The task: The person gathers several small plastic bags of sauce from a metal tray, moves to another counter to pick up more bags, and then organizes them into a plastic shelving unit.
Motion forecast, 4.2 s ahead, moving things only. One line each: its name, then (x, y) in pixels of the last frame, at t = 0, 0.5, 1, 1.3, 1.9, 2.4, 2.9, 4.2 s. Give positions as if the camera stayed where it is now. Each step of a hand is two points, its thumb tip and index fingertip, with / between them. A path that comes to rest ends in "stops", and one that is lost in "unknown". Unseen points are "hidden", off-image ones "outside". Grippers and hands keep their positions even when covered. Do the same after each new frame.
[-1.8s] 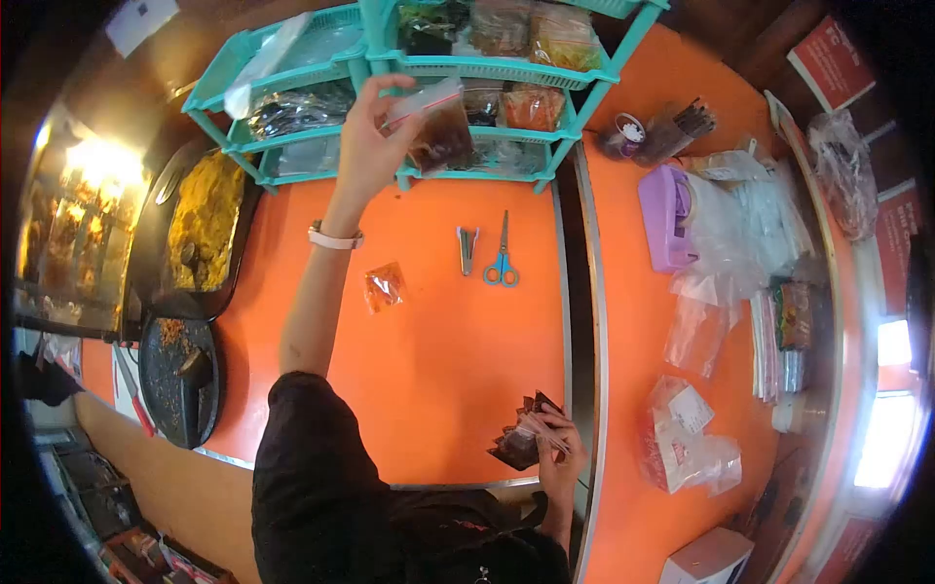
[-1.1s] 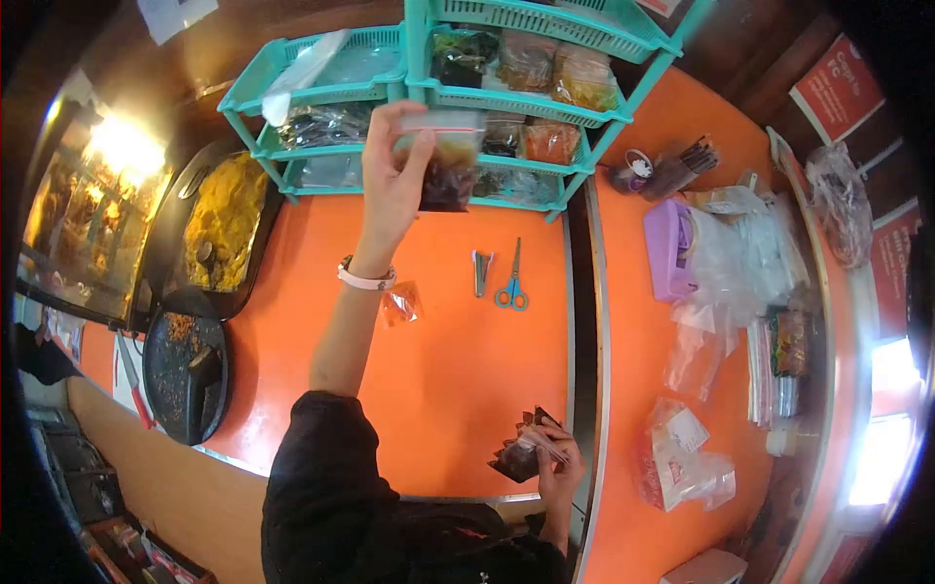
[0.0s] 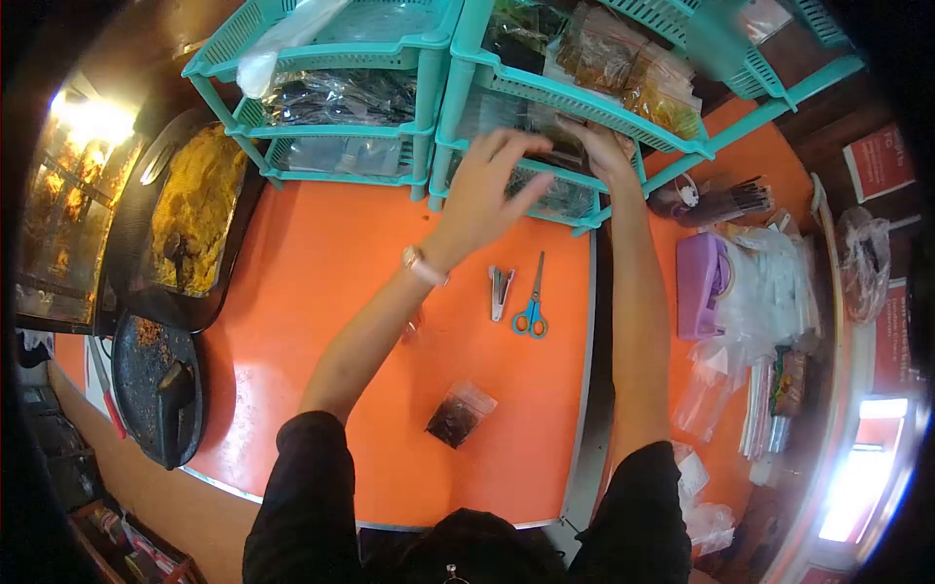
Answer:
zip bag of dark sauce: (459, 415) (459, 415) (459, 415) (459, 415) (463, 415) (490, 385) (544, 143) (563, 143)
bunch of dark sauce bags: (564, 142) (557, 139) (547, 140) (545, 139) (551, 137) (551, 137) hidden hidden
left hand: (545, 178)/(541, 152) (543, 151)/(541, 141) (559, 98)/(548, 94) (558, 89)/(560, 93) (447, 407)/(443, 386) (483, 375)/(481, 364) (542, 155)/(525, 117) (560, 125)/(551, 111)
right hand: (558, 118)/(563, 103) (544, 110)/(560, 96) (563, 108)/(567, 99) (562, 98)/(563, 88) (479, 414)/(496, 400) (503, 383)/(502, 378) (568, 113)/(573, 109) (578, 123)/(593, 106)

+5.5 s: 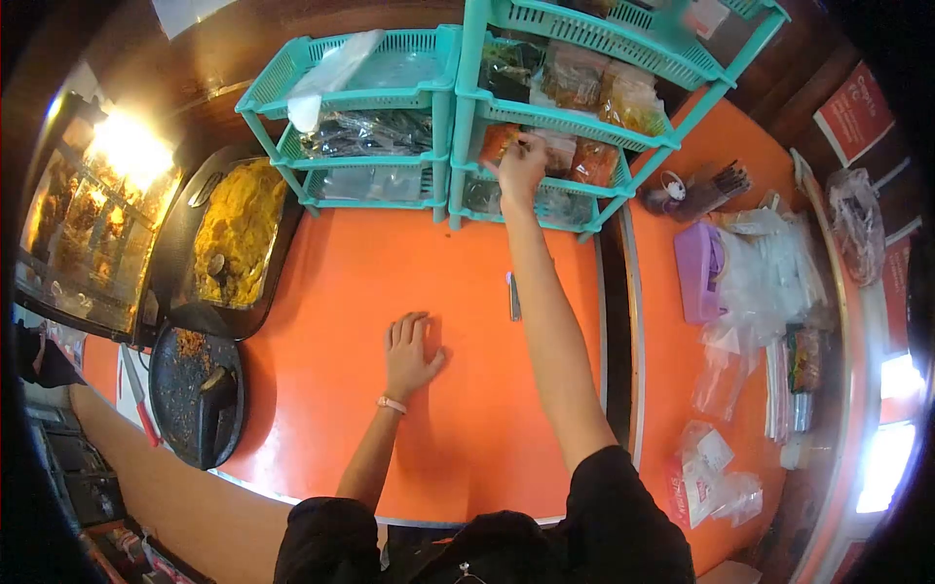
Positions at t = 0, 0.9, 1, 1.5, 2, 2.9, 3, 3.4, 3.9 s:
right hand: (511, 144)/(517, 138) (512, 91)/(524, 84) (515, 85)/(527, 74) (489, 63)/(506, 47) (507, 36)/(529, 30) (496, 20)/(507, 17) (497, 18)/(506, 16) (477, 54)/(493, 35) (517, 65)/(547, 52)

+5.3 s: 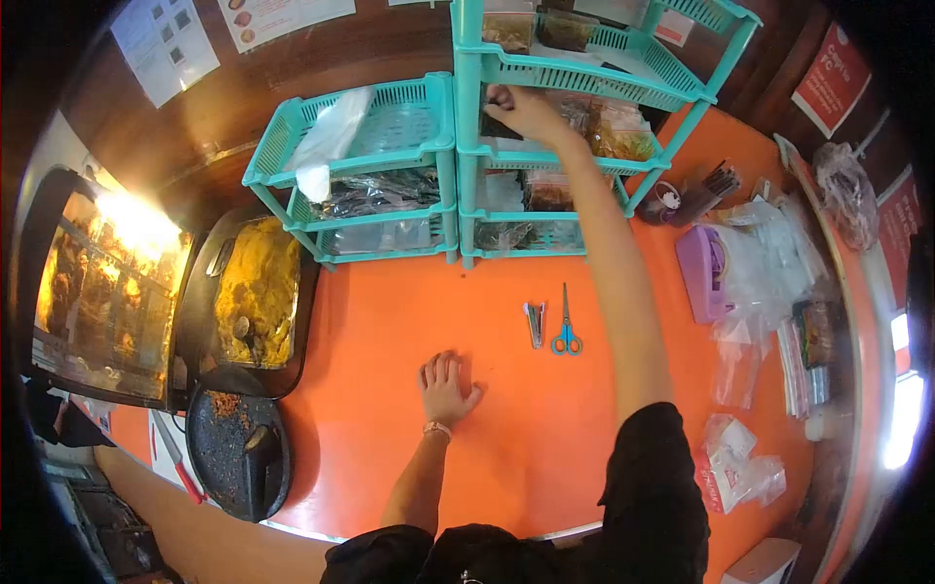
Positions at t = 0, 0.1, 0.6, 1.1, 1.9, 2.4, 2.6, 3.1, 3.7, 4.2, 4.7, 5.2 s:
left hand: (475, 385)/(457, 361) (474, 385)/(457, 361) (474, 384)/(457, 362) (475, 383)/(455, 360) (473, 384)/(457, 362) (476, 384)/(458, 360) (475, 383)/(459, 360) (475, 385)/(458, 361) (475, 386)/(455, 363) (484, 452)/(464, 425) stops
right hand: (487, 116)/(497, 96) (520, 115)/(524, 93) (552, 87)/(553, 73) (551, 77)/(556, 68) (526, 91)/(535, 72) (482, 116)/(490, 73) (481, 99)/(482, 68) (486, 123)/(476, 82) (489, 143)/(487, 120) (563, 53)/(575, 45) (561, 64)/(558, 59) (592, 14)/(587, 2)

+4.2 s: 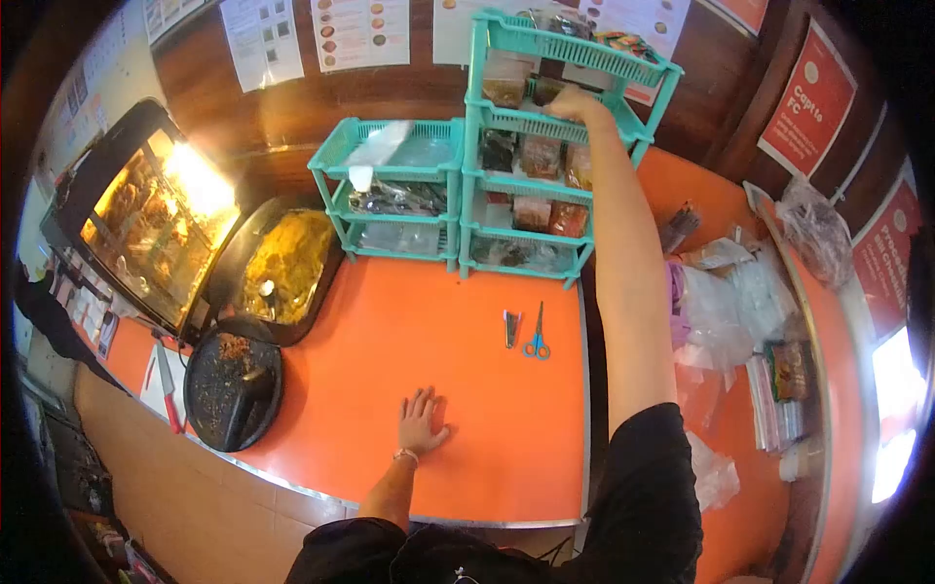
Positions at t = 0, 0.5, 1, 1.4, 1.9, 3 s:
small bag of amber sauce: hidden hidden (559, 91) (540, 97) (529, 96) (580, 112)
right hand: (541, 109)/(555, 104) (537, 117)/(539, 114) (558, 81)/(560, 72) (539, 89)/(540, 87) (521, 92)/(532, 87) (579, 112)/(581, 110)

